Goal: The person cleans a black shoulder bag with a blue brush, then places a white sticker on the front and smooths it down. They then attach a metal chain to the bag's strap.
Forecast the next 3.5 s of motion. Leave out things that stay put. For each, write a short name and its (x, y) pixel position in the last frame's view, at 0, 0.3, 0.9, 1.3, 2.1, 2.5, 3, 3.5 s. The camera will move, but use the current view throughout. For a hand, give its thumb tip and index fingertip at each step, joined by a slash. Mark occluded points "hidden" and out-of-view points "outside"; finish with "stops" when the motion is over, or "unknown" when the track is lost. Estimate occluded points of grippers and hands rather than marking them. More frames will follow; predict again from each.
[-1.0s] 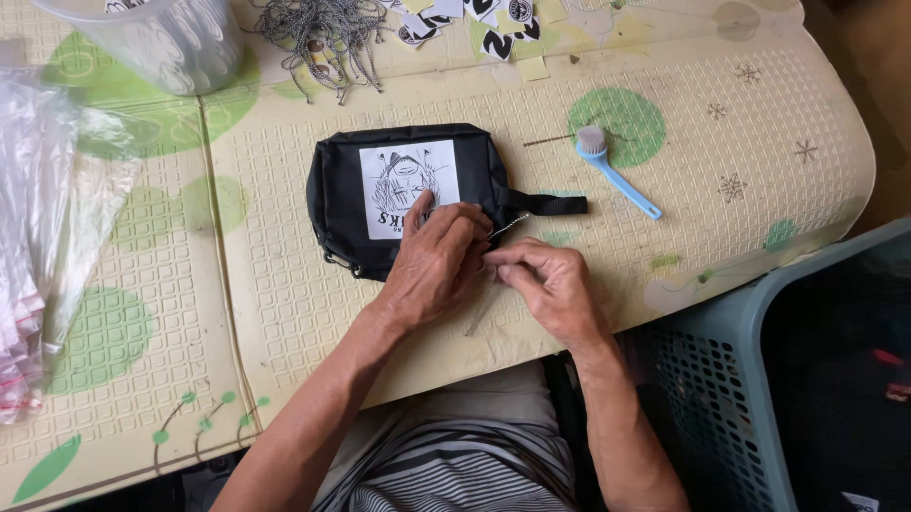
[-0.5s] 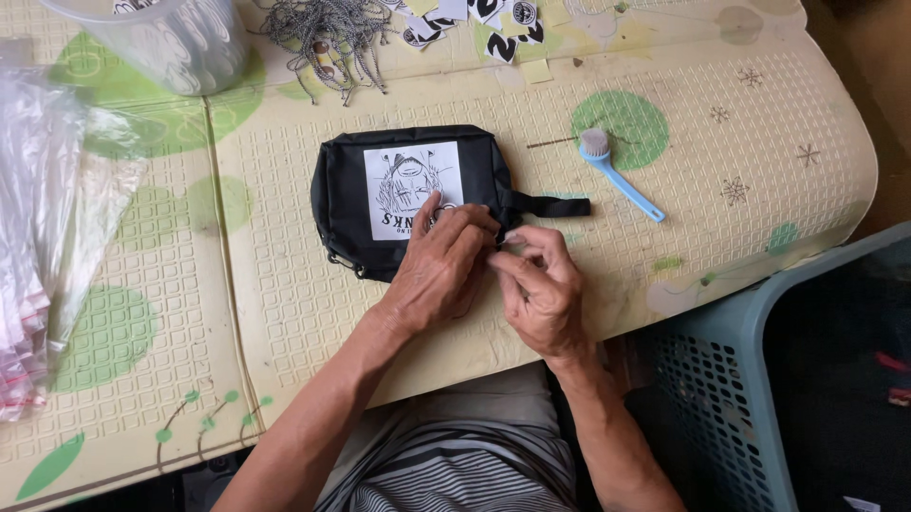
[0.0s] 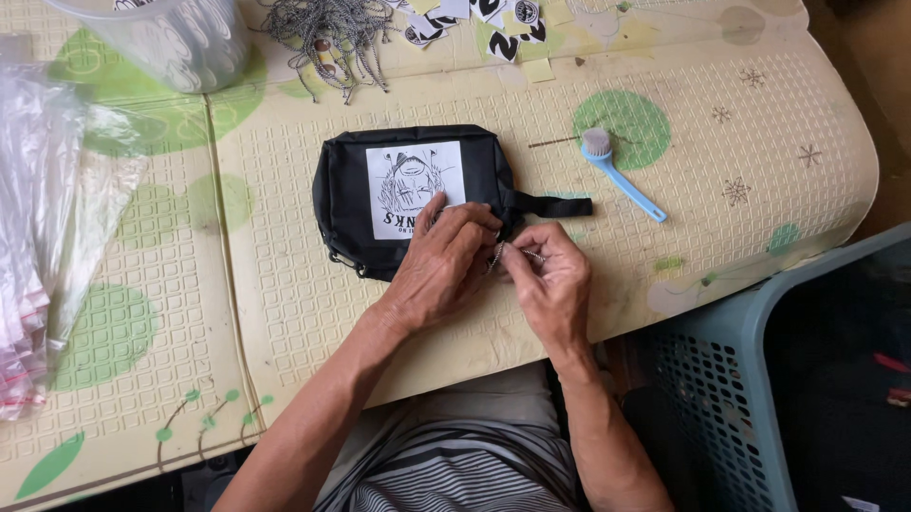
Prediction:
thin grey tag string: (504, 250) (500, 253) (508, 228) (511, 226) (495, 252) stops
black and white cloud-shaped hang tag: hidden (481, 260) (481, 262) (472, 233) stops
left hand: (494, 250)/(489, 247) (494, 248)/(488, 245) (489, 243)/(487, 242) (477, 259)/(485, 246) (467, 248)/(476, 234) (476, 249)/(482, 237) (477, 244)/(471, 244) (470, 244)/(474, 244)
right hand: (508, 247)/(514, 245) (507, 246)/(498, 243) (505, 249)/(496, 251) (505, 245)/(494, 250) (510, 254)/(506, 262) (507, 256)/(505, 264) (496, 265)/(503, 277) (500, 265)/(502, 273)

